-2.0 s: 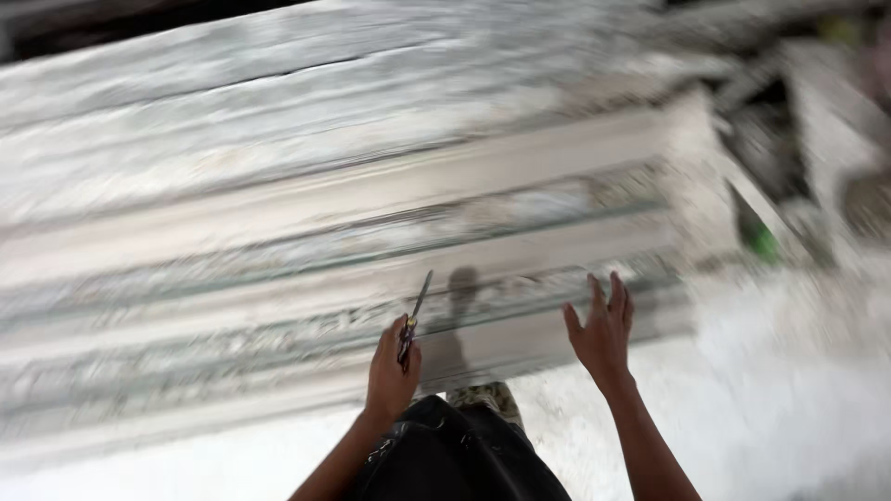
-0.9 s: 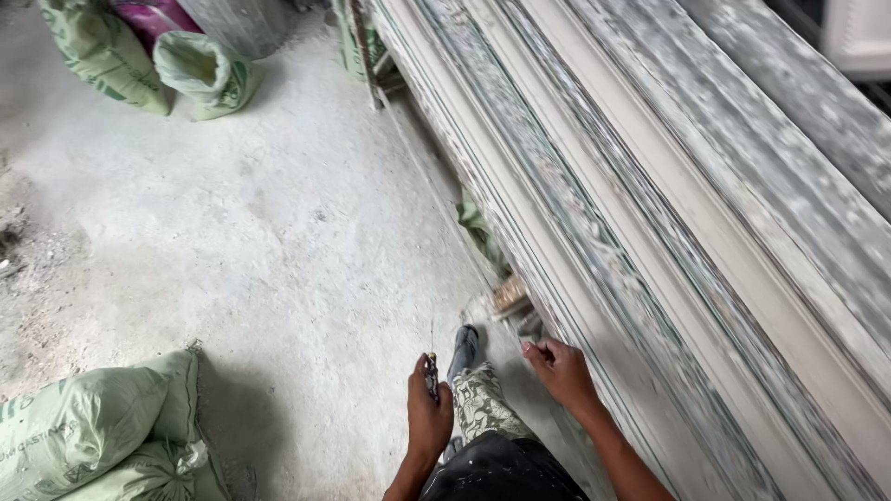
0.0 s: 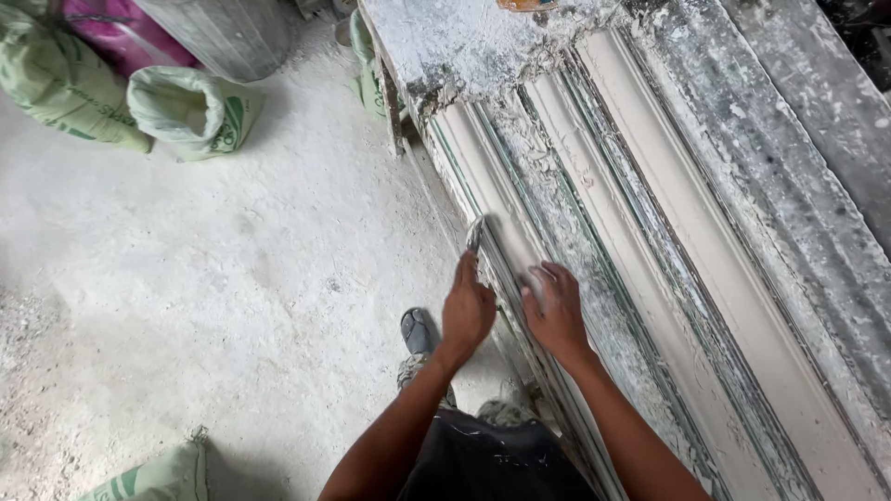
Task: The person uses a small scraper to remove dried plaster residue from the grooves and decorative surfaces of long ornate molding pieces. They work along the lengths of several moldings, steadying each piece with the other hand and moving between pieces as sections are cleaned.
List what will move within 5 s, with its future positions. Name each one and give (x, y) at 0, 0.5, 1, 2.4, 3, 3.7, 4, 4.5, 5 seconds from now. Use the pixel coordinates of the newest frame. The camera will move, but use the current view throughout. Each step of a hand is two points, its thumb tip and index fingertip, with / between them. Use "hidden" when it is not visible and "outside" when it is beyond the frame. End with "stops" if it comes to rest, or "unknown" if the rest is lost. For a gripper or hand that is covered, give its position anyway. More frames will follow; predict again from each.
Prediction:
small metal scraper: (472, 245) (456, 239) (463, 227) (436, 292) (463, 240) (495, 309) (529, 372) (556, 421) (581, 472)
left hand: (480, 296)/(467, 261) (467, 284)/(460, 252) (452, 241)/(447, 214) (418, 305)/(424, 290) (440, 239)/(454, 246) (466, 301)/(480, 309) (498, 361)/(514, 370) (525, 406)/(540, 414) (549, 452)/(565, 460)
right hand: (525, 293)/(532, 268) (506, 265)/(518, 239) (504, 263)/(516, 236) (516, 329)/(524, 312) (535, 416)/(580, 434) (550, 426)/(591, 443) (488, 397)/(514, 414) (480, 453)/(493, 454) outside

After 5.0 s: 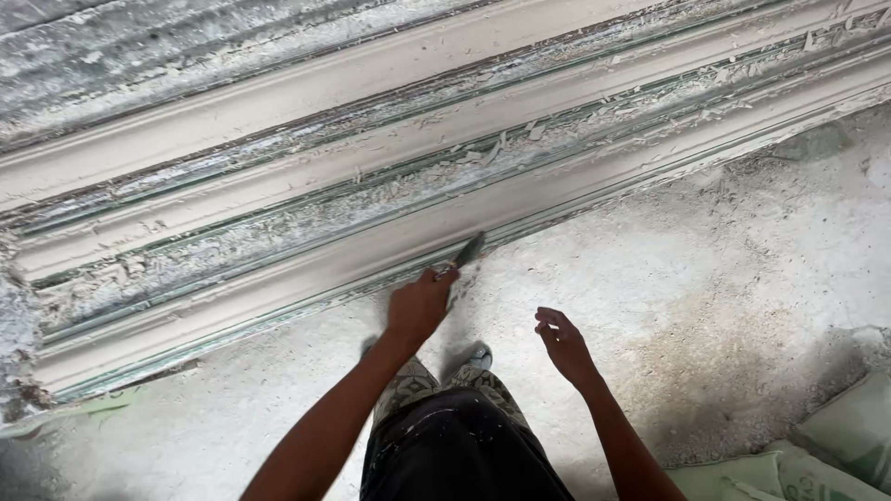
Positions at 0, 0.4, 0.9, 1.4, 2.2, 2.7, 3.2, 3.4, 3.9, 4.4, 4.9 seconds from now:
small metal scraper: (461, 259) (533, 238) (566, 224) (577, 212) (606, 199) (664, 190) (709, 172) (742, 161) (757, 159) (754, 168) (816, 120)
left hand: (441, 287)/(451, 272) (511, 266)/(522, 253) (550, 252)/(560, 238) (565, 234)/(573, 219) (603, 221)/(603, 210) (652, 218)/(660, 202) (698, 196)/(701, 183) (730, 186)/(735, 174) (745, 184)/(744, 173) (745, 194)/(752, 179) (813, 150)/(806, 120)
right hand: (540, 321)/(538, 306) (545, 316)/(543, 299) (590, 319)/(586, 307) (709, 306)/(701, 295) (747, 276)/(738, 263) (776, 242)/(768, 231) (781, 229)/(769, 220) (794, 214)/(780, 204) (816, 188)/(801, 180) (862, 190)/(843, 186) outside

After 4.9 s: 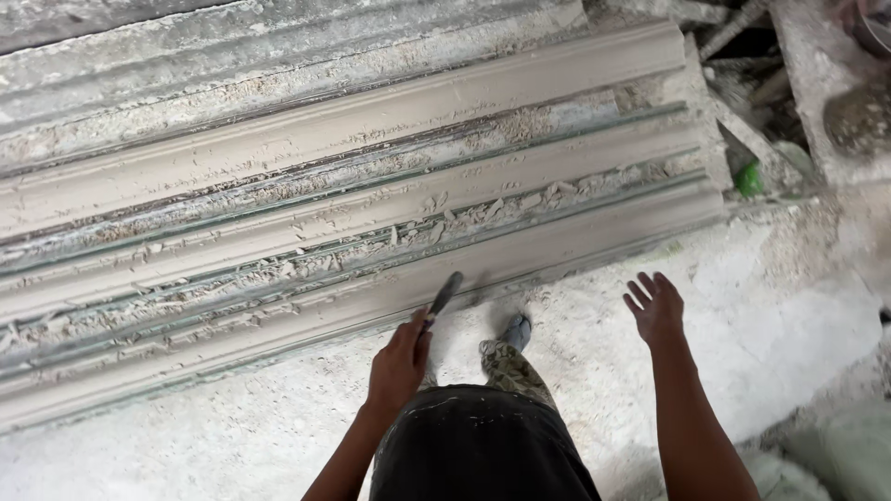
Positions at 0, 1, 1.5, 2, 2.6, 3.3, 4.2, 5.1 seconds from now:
small metal scraper: (437, 305) (360, 348) (382, 343) (491, 302) (380, 316) (447, 296) (506, 272) (510, 253)
left hand: (428, 338)/(422, 306) (343, 388)/(354, 359) (373, 370)/(386, 351) (478, 324)/(479, 320) (368, 340)/(371, 319) (423, 331)/(432, 313) (496, 291)/(488, 295) (497, 263)/(498, 265)
right hand: (660, 273)/(654, 266) (667, 207)/(663, 214) (601, 305)/(612, 295) (579, 309)/(585, 296) (620, 304)/(618, 294) (595, 285)/(590, 277) (606, 292)/(602, 281) (650, 212)/(643, 225)

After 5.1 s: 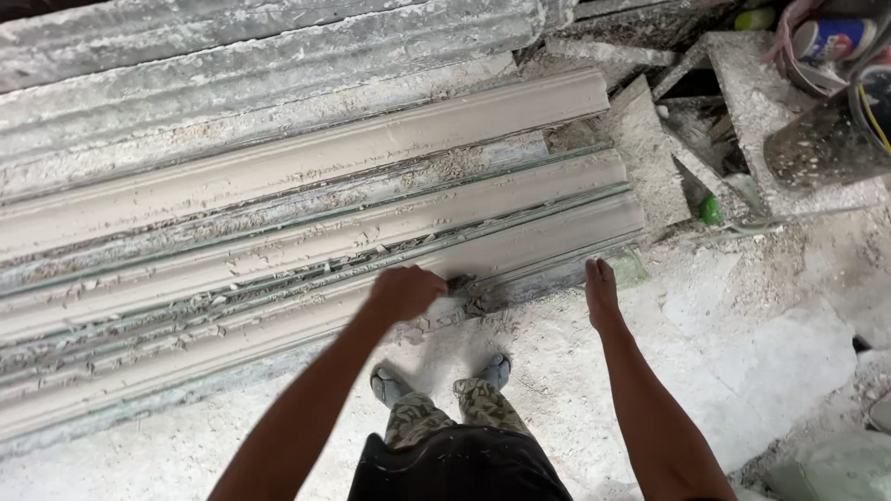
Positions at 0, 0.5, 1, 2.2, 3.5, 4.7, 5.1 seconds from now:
small metal scraper: (452, 285) (439, 315) (443, 310) (508, 310) (555, 260) outside outside
left hand: (439, 295)/(441, 297) (422, 337)/(428, 327) (426, 336)/(440, 320) (505, 336)/(514, 318) (540, 281)/(538, 251) outside outside
right hand: (585, 244)/(581, 256) (596, 251)/(594, 253) (589, 253)/(586, 264) (630, 252)/(623, 252) (640, 264)/(622, 263) outside outside

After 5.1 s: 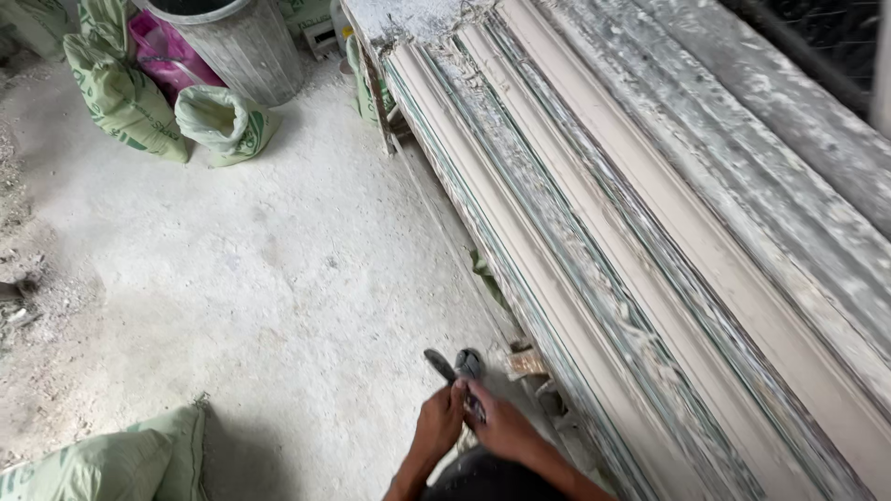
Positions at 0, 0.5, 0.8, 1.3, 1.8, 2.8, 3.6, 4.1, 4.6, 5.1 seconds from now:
small metal scraper: (454, 381) (471, 167) (483, 184) (441, 131) (446, 127) (444, 108) (452, 135) (447, 128) (482, 177) (556, 278)
long plaster molding with green edges: (585, 348) (585, 348) (585, 348) (514, 305) (507, 282) (536, 291) (556, 317) (543, 310) (554, 326) (563, 334)
left hand: (458, 381)/(460, 397) (450, 167)/(444, 136) (467, 180)/(478, 167) (424, 122)/(433, 114) (412, 116)/(426, 94) (431, 100)/(442, 106) (434, 123)/(456, 138) (430, 112)/(451, 125) (464, 158)/(481, 171) (546, 278)/(547, 281)
right hand: (465, 418)/(464, 377) (471, 183)/(479, 168) (480, 193)/(489, 185) (436, 141)/(446, 132) (436, 127)/(450, 132) (505, 260)/(531, 271) (493, 269)/(533, 306) (489, 269)/(528, 303) (487, 269)/(525, 306) (491, 265)/(525, 298)

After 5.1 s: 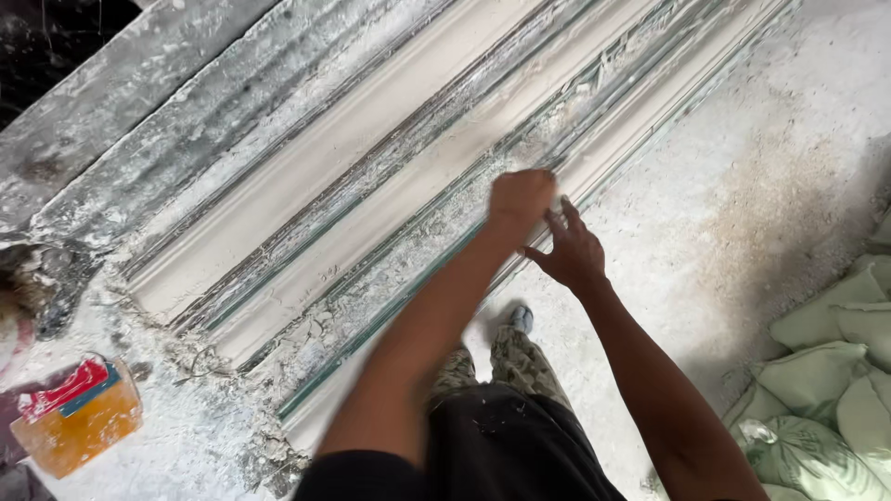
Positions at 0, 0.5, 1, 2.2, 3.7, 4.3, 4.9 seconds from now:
small metal scraper: (546, 173) (451, 239) (509, 196) (676, 8) outside outside (714, 20)
long plaster molding with green edges: (599, 156) (611, 137) (639, 108) (691, 59) (730, 16) (724, 37) (742, 12)
left hand: (551, 182)/(548, 182) (446, 253)/(440, 250) (474, 236)/(494, 206) (678, 22)/(668, 22) outside outside (692, 49)/(709, 18)
right hand: (517, 249)/(544, 205) (505, 257)/(532, 211) (616, 145)/(655, 98) (616, 145)/(650, 98) (745, 13)/outside outside outside

